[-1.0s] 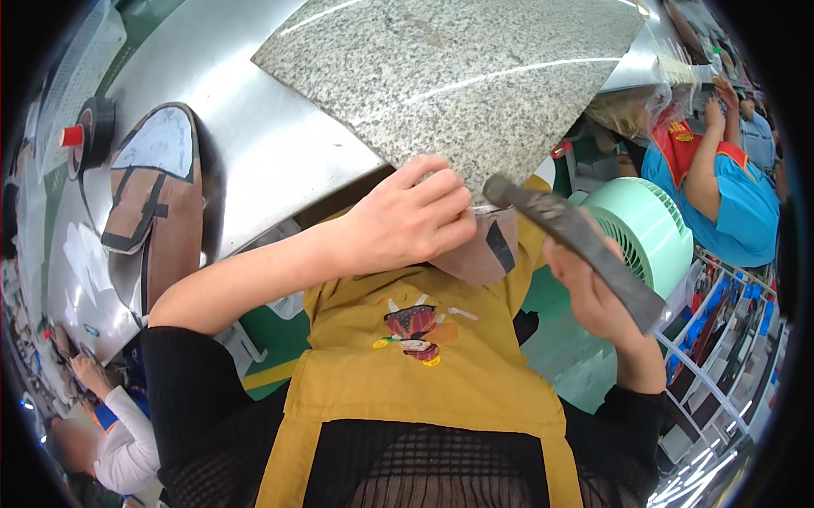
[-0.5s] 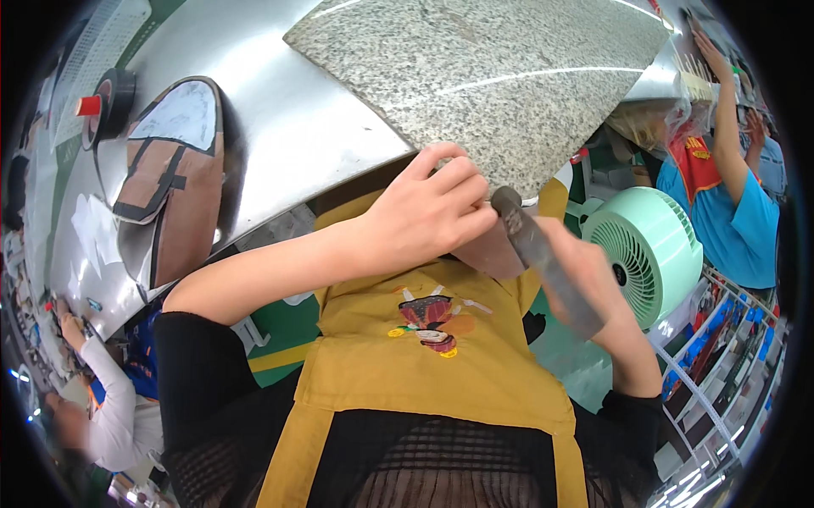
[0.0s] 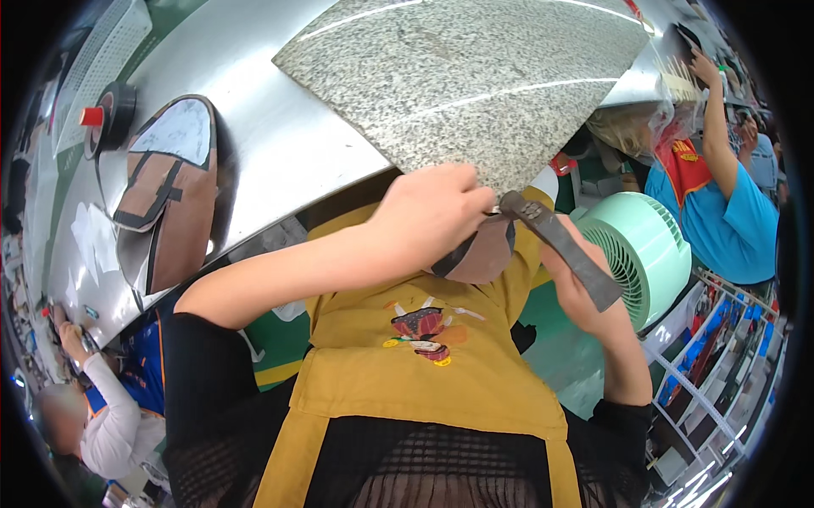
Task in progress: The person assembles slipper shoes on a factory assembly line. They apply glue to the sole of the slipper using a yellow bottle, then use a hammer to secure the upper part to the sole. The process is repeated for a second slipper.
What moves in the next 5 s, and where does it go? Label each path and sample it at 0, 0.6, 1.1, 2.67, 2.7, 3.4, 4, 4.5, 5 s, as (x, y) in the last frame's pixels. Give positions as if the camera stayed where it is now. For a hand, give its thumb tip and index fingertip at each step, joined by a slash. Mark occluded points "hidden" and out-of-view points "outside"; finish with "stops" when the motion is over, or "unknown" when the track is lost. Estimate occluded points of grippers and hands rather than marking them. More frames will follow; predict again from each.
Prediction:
metal hammer with wooden handle: (549, 231) (554, 239) (521, 248) (554, 239) (557, 234) (522, 255) (549, 238) (553, 242) (554, 228)
brown slipper upper with black strip: (477, 251) (482, 257) (472, 258) (470, 259) (470, 258) (457, 253) (459, 252) stops
left hand: (475, 213)/(474, 207) (455, 230)/(470, 223) (445, 227)/(459, 219) (455, 227)/(477, 214) (455, 227)/(477, 214) (442, 224)/(457, 212) (444, 227)/(455, 219) (465, 208)/(475, 201) (454, 224)/(469, 213)
right hand: (546, 257)/(537, 226) (534, 267)/(527, 226) (522, 271)/(512, 225) (548, 257)/(539, 239) (551, 258)/(540, 234) (521, 272)/(512, 232) (525, 255)/(513, 226) (544, 244)/(540, 235) (544, 248)/(538, 230)

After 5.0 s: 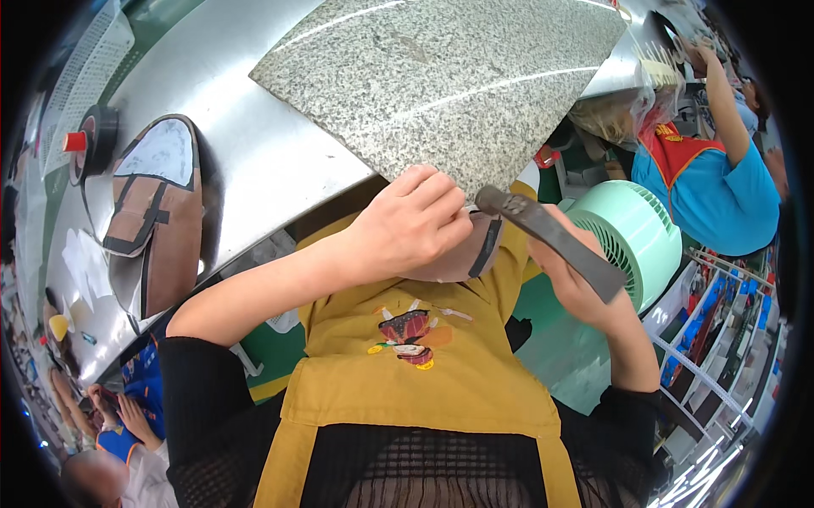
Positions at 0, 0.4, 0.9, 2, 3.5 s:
metal hammer with wooden handle: (541, 225) (522, 234) (544, 224) (530, 234) (483, 106)
brown slipper upper with black strip: (454, 255) (447, 251) (454, 255) (450, 260) (440, 275)
left hand: (441, 226)/(455, 215) (434, 222)/(445, 210) (434, 233)/(447, 221) (433, 231)/(451, 217) (427, 257)/(429, 245)
right hand: (533, 244)/(525, 227) (518, 248)/(506, 222) (524, 258)/(507, 226) (523, 264)/(507, 227) (495, 174)/(499, 143)

